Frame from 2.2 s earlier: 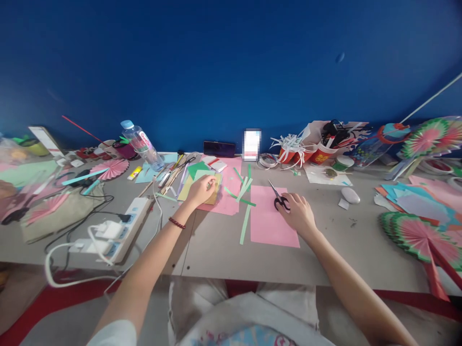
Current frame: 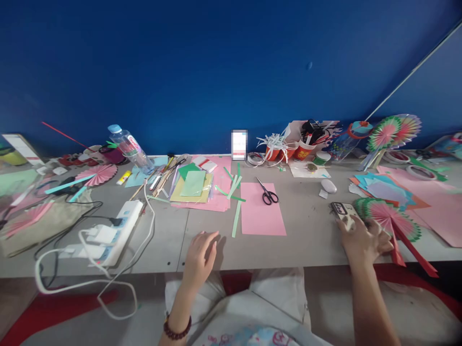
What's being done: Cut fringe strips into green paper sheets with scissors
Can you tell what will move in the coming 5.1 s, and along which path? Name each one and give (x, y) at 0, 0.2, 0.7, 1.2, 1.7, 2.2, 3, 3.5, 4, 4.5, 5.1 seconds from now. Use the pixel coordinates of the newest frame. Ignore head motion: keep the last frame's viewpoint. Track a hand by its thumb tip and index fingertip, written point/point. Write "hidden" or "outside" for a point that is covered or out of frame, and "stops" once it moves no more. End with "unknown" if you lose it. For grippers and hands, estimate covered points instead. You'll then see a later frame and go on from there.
white oval case: (328, 185) (330, 187) (353, 213) (360, 223) stops
black-handled scissors: (268, 194) (268, 194) (268, 194) (268, 194) (266, 192) (285, 188) stops
pink paper sheet: (263, 209) (263, 209) (263, 209) (263, 209) (263, 209) (270, 230) (252, 247) (243, 226) (250, 225) (250, 220) (263, 229)
light green paper strip: (236, 219) (236, 219) (236, 219) (236, 219) (236, 219) (236, 219) (236, 219) hidden hidden hidden (225, 228)
dark green paper strip: (239, 169) (239, 169) (239, 169) (239, 169) (239, 169) (239, 169) (239, 169) (239, 169) (239, 169) (239, 170) (254, 165)
left hand: (214, 245)/(220, 235) (216, 245)/(222, 235) (217, 245)/(222, 234) (241, 249)/(242, 231) (261, 252)/(261, 229) (266, 281)/(265, 254) (218, 252)/(233, 252) (212, 209)/(223, 216) (222, 205)/(235, 202) (225, 201)/(233, 197) (238, 210)/(242, 201)

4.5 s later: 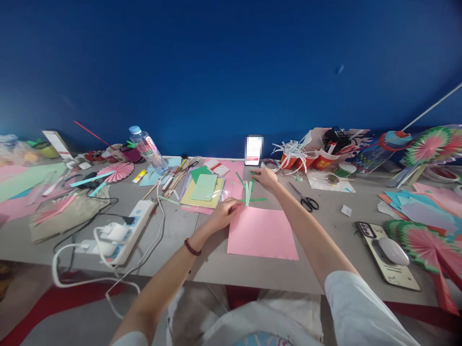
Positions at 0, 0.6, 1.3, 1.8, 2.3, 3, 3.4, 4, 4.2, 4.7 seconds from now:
pink paper sheet: (262, 233) (276, 244) stops
light green paper strip: hidden (235, 241) (232, 247) (254, 215) (254, 194) stops
dark green paper strip: (252, 176) (269, 173) (311, 235) (303, 241) (289, 229) (256, 215) (255, 213) (251, 206) (252, 208) (266, 227)
roll of white tape: (270, 163) (270, 163) (270, 163) (270, 163) (270, 163) (270, 163) (269, 165) (264, 186) (258, 194) (268, 208)
left hand: (236, 209)/(245, 205) (249, 219)/(254, 210) (225, 289)/(232, 271) (242, 203)/(242, 202) (254, 180)/(259, 170) (254, 202)/(252, 205) (253, 203)/(249, 207) (253, 213)/(254, 213) (253, 221)/(256, 220) (266, 238)/(271, 239)
right hand: (252, 176)/(252, 171) (269, 171)/(275, 155) (295, 231)/(289, 215) (290, 236)/(287, 217) (290, 234)/(285, 218) (262, 195)/(261, 184) (271, 168)/(268, 171) (266, 203)/(259, 202) (262, 212)/(260, 212) (274, 200)/(267, 201)

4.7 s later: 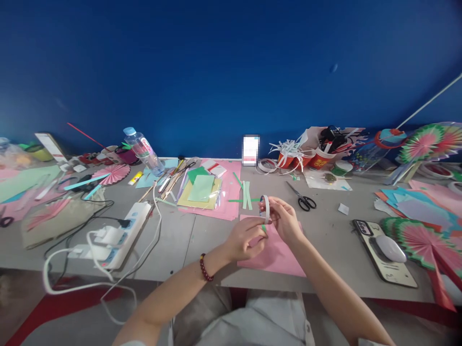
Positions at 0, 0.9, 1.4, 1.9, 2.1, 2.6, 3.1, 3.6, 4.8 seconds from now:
dark green paper strip: (263, 228) (258, 228) (255, 224) (227, 231) (227, 224) (242, 225) (251, 211) (248, 211) hidden
roll of white tape: (265, 209) (256, 210) (250, 210) (241, 207) (241, 208) (248, 206) (254, 205) (251, 205) (268, 200)
left hand: (263, 239)/(268, 240) (259, 232)/(262, 234) (248, 215)/(249, 218) (233, 204)/(233, 207) (233, 204)/(234, 208) (242, 206)/(243, 207) (254, 226)/(255, 228) (253, 224)/(255, 224) (255, 226)/(259, 226)
right hand: (271, 200)/(264, 201) (258, 211)/(258, 206) (259, 206)/(256, 204) (245, 224)/(242, 214) (248, 221)/(243, 220) (258, 209)/(256, 213) (258, 209)/(256, 210) (254, 215)/(252, 208) (264, 213)/(257, 208)

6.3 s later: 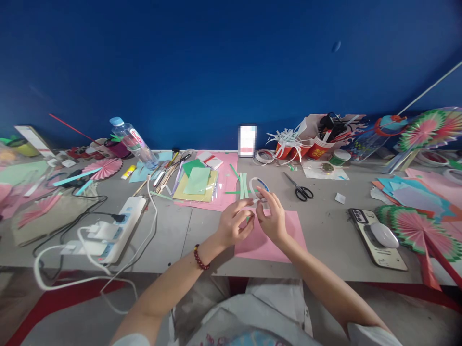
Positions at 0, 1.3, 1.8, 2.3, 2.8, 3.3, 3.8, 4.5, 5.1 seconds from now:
dark green paper strip: hidden (225, 200) (224, 178) (229, 182) (225, 183) (233, 186) (236, 187) stops
roll of white tape: (260, 190) (260, 204) (261, 204) (245, 201) (247, 201) (249, 198) (253, 199) stops
left hand: (252, 219)/(256, 217) (229, 186)/(223, 187) (227, 176)/(224, 179) (231, 185)/(227, 180) (230, 184)/(228, 186) (233, 185)/(234, 184) (233, 185)/(239, 183) (236, 188)/(243, 187) (235, 187)/(243, 186)
right hand: (261, 202)/(255, 190) (268, 192)/(267, 197) (243, 191)/(245, 196) (230, 187)/(234, 193) (233, 189)/(235, 193) (235, 187)/(239, 192) stops

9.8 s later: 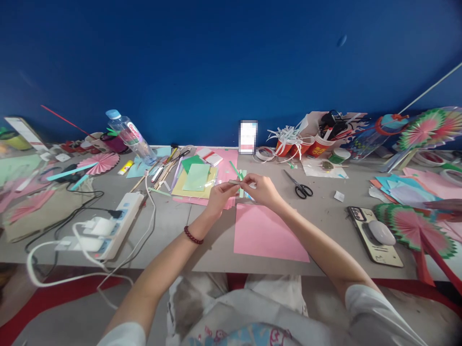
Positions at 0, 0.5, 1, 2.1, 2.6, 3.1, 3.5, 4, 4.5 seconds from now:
left hand: (239, 185)/(240, 185) (237, 183)/(239, 187) (235, 182)/(237, 185) (236, 183)/(236, 186) (235, 182)/(236, 185) (235, 182)/(237, 184) (232, 180)/(232, 184) (231, 179)/(231, 182) (231, 178)/(230, 180)

